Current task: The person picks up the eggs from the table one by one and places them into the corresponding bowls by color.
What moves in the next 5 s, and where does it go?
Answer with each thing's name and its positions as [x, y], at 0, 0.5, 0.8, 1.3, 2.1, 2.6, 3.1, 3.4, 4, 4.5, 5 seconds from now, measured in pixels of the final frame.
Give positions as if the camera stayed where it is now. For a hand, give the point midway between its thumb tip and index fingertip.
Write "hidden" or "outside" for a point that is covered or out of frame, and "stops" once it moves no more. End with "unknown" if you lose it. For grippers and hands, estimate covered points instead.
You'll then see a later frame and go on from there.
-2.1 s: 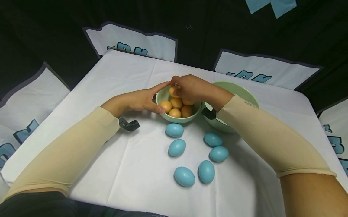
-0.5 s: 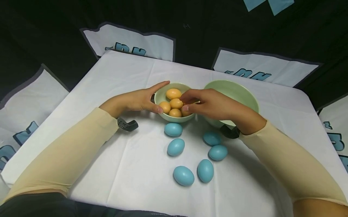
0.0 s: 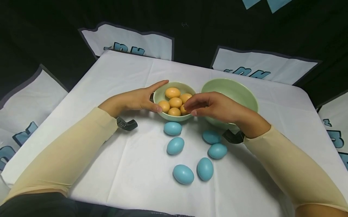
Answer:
blue egg: [217, 151] [217, 151] [217, 151] [217, 151] [217, 152] [216, 153] [217, 153] [217, 153] [218, 148] [226, 121] [220, 104]
left hand: [161, 95] [161, 96] [162, 96] [161, 96] [187, 79] [211, 95] [214, 98] [212, 98] [209, 98] stops
right hand: [184, 111] [194, 126] [205, 139] [211, 148] [212, 151] [211, 152] [212, 153] [212, 153] [212, 145] [222, 117] [217, 100]

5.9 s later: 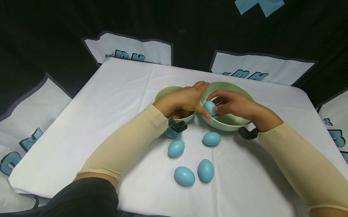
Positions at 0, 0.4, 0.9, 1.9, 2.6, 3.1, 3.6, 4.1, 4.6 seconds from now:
blue egg: [210, 108] [208, 110] [208, 111] [229, 116] stops
blue egg: [212, 139] [212, 139] [212, 139] [212, 139] [212, 139] [215, 143] [216, 143] [218, 141] [221, 139]
right hand: [206, 106] [204, 109] [203, 111] [204, 131] [201, 144] [210, 146] [209, 145] [211, 144] [214, 137]

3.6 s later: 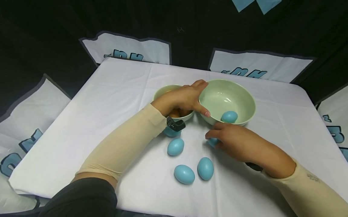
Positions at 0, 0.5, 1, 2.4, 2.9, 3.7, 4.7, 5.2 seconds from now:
blue egg: [214, 141] [216, 139] [219, 137] [221, 104] [217, 96] [213, 95] [211, 103] [209, 107]
right hand: [207, 144] [210, 143] [213, 135] [218, 99] [214, 90] [209, 89] [205, 98] [203, 103]

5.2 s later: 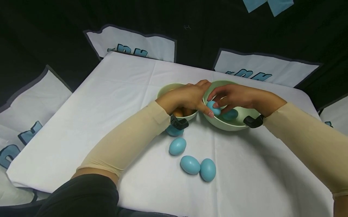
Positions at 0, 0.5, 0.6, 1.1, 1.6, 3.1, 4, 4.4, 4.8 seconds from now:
blue egg: [214, 108] [214, 110] [215, 111] [213, 108] [213, 109] hidden [228, 104] stops
right hand: [208, 103] [208, 108] [208, 110] [205, 108] [204, 109] [202, 115] [191, 138] [186, 147] [184, 151]

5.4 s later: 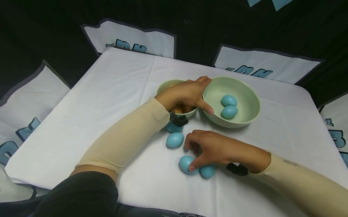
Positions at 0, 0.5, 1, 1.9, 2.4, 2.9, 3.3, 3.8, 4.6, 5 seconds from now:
blue egg: [188, 165] [190, 163] [187, 159] [188, 151] [192, 142] [194, 132] [196, 128] [199, 122] [212, 104] [215, 100]
right hand: [184, 159] [181, 160] [178, 155] [182, 149] [185, 141] [189, 130] [190, 126] [194, 119] [207, 99] [210, 96]

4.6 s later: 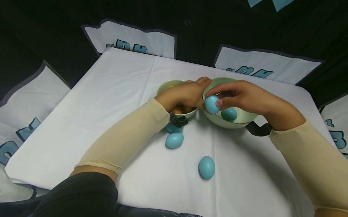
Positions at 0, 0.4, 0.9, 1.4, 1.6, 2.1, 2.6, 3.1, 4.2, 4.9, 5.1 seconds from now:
blue egg: [213, 104] [216, 101] [217, 98] [219, 97] [218, 98] [217, 100] [218, 109] stops
right hand: [208, 100] [210, 97] [212, 94] [212, 93] [211, 94] [210, 97] [211, 106] [209, 111] [212, 108] [212, 116] [209, 127]

